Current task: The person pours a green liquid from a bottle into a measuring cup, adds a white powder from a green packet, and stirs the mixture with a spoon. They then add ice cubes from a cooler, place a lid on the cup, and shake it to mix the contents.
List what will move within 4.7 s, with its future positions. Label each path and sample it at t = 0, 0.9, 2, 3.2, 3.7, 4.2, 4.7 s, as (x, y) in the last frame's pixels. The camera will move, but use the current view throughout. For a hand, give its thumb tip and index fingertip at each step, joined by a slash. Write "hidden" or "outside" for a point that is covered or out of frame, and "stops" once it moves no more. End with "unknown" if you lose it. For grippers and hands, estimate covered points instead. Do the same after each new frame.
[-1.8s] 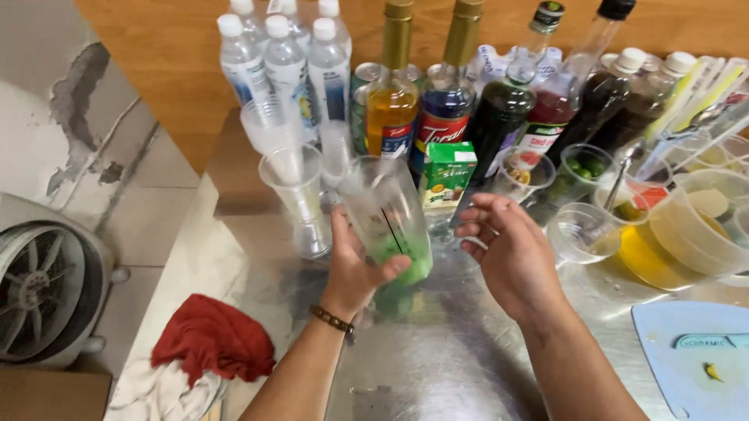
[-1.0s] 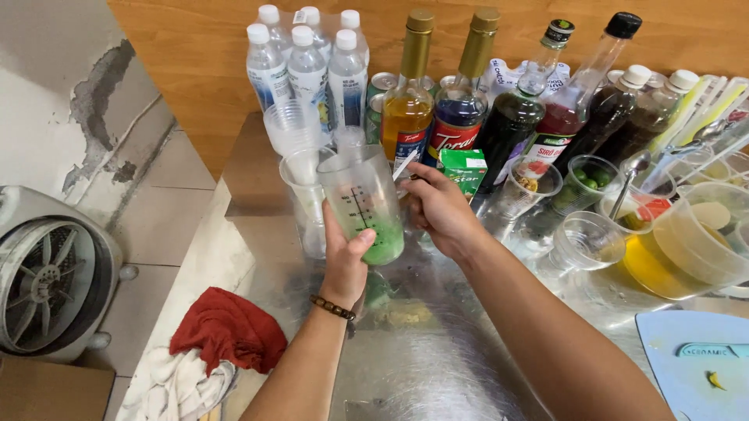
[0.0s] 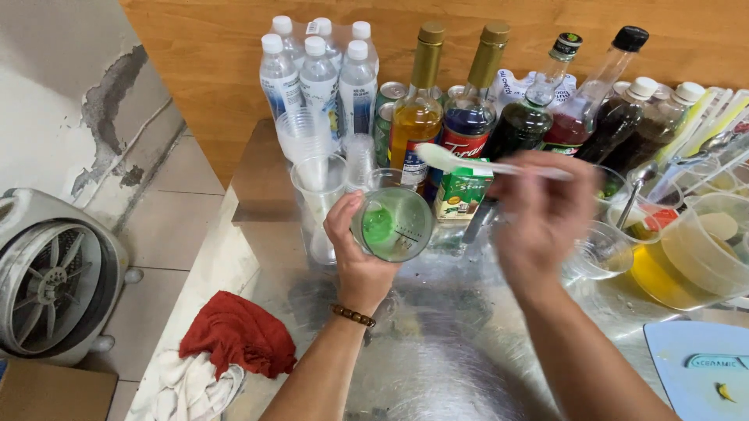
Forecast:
clear measuring shaker cup: (391, 225) (382, 216) (352, 209) (496, 295) (493, 293) (491, 306) (513, 300)
long white plastic spoon: (489, 167) (449, 175) (448, 171) (368, 165) stops
clear domed shaker lid: (600, 251) (600, 251) (600, 251) (589, 273) (609, 265) (525, 259) (523, 257)
left hand: (416, 238)/(358, 201) (407, 241)/(344, 198) (386, 233)/(316, 199) (504, 340)/(470, 261) (500, 337)/(465, 255) (506, 333)/(480, 252) (534, 325)/(479, 210)
right hand: (524, 169)/(525, 165) (481, 161)/(479, 151) (471, 166)/(471, 160) (557, 285)/(600, 285) (569, 300)/(604, 230) (495, 277)/(495, 207) (490, 263)/(511, 220)

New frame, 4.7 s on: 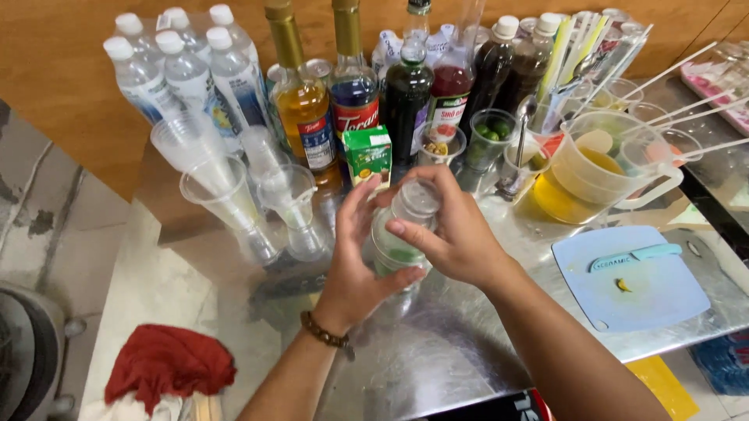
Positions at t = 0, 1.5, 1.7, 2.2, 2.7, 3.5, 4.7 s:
clear measuring shaker cup: (399, 257) (400, 254) (400, 260) (456, 206) (449, 181) (444, 191) (446, 193)
clear domed shaker lid: (411, 213) (403, 225) (405, 226) (538, 172) (528, 146) (524, 161) (508, 173)
left hand: (431, 273)/(367, 177) (401, 291)/(352, 187) (355, 278)/(340, 188) (328, 252)/(347, 188) (361, 243)/(354, 192) (390, 237)/(371, 198) (392, 237)/(372, 199)
right hand: (385, 225)/(398, 180) (375, 270)/(388, 199) (371, 287)/(421, 193) (480, 191)/(571, 141) (498, 162)/(562, 131) (500, 167)/(531, 154) (488, 171)/(527, 158)

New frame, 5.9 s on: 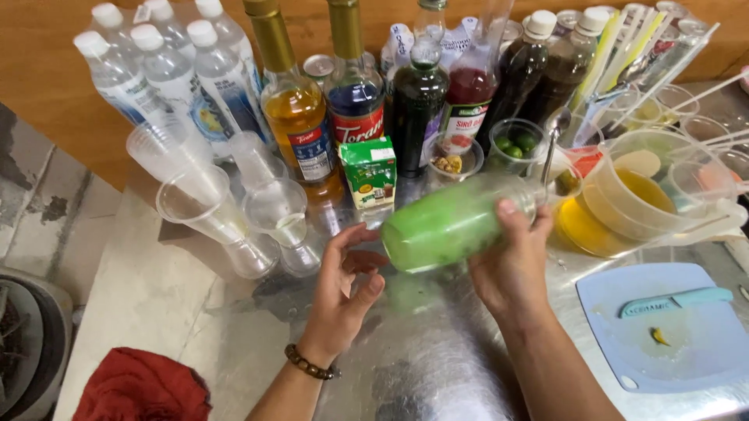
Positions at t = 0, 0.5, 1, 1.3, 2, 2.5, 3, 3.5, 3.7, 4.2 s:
clear measuring shaker cup: (439, 228) (449, 225) (450, 212) (396, 231) (398, 229) (432, 218) (500, 185) (445, 245) (486, 216) (517, 237)
clear domed shaker lid: (518, 203) (542, 214) (540, 208) (485, 218) (493, 216) (531, 203) (610, 210) (554, 234) (587, 246) (608, 267)
left hand: (377, 279)/(365, 229) (359, 268)/(360, 228) (370, 284)/(364, 236) (380, 292)/(341, 227) (383, 298)/(338, 241) (369, 291)/(328, 243) (360, 287)/(321, 238) (353, 292)/(325, 240) (354, 293)/(327, 239) (347, 293)/(327, 239)
right hand: (492, 209)/(539, 188) (521, 215)/(537, 195) (515, 203)/(554, 201) (450, 222)/(516, 202) (473, 225)/(523, 205) (511, 211)/(553, 190) (565, 208)/(627, 208) (532, 241)/(577, 230) (557, 249)/(589, 245) (588, 266)/(598, 270)

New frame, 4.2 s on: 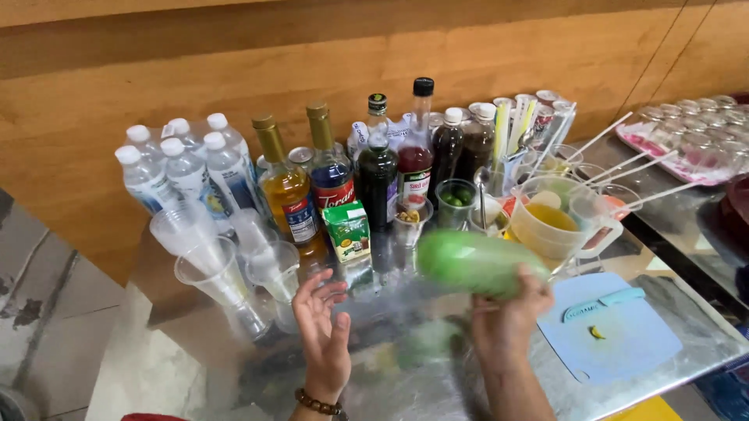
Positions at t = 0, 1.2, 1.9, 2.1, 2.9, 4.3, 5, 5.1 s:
clear measuring shaker cup: (465, 261) (478, 266) (471, 265) (447, 290) (461, 252) (427, 305) (468, 285) (483, 270)
clear domed shaker lid: (529, 272) (547, 281) (543, 281) (514, 272) (532, 253) (488, 272) (538, 277) (551, 279)
left hand: (343, 314)/(323, 278) (364, 333)/(345, 294) (379, 339)/(360, 301) (381, 341)/(361, 303) (379, 336)/(360, 300) (371, 337)/(356, 305) stops
right hand: (512, 272)/(527, 278) (524, 277)/(551, 279) (509, 273)/(540, 275) (494, 279)/(521, 267) (505, 248)/(531, 246) (481, 274)/(514, 261) (517, 282)/(540, 276) (518, 280)/(554, 279)

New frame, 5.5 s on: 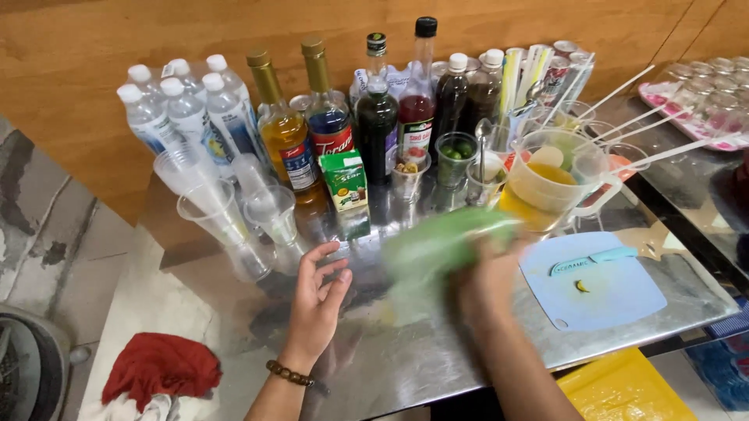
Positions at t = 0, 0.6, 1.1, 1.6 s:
clear measuring shaker cup: (433, 248) (459, 224) (473, 218) (421, 257)
clear domed shaker lid: (499, 229) (523, 225) (544, 228) (484, 231)
left hand: (346, 272)/(337, 247) (361, 272)/(350, 246) stops
right hand: (482, 236)/(511, 225) (495, 229)/(535, 230) (515, 220)/(554, 234) (477, 227)/(523, 223)

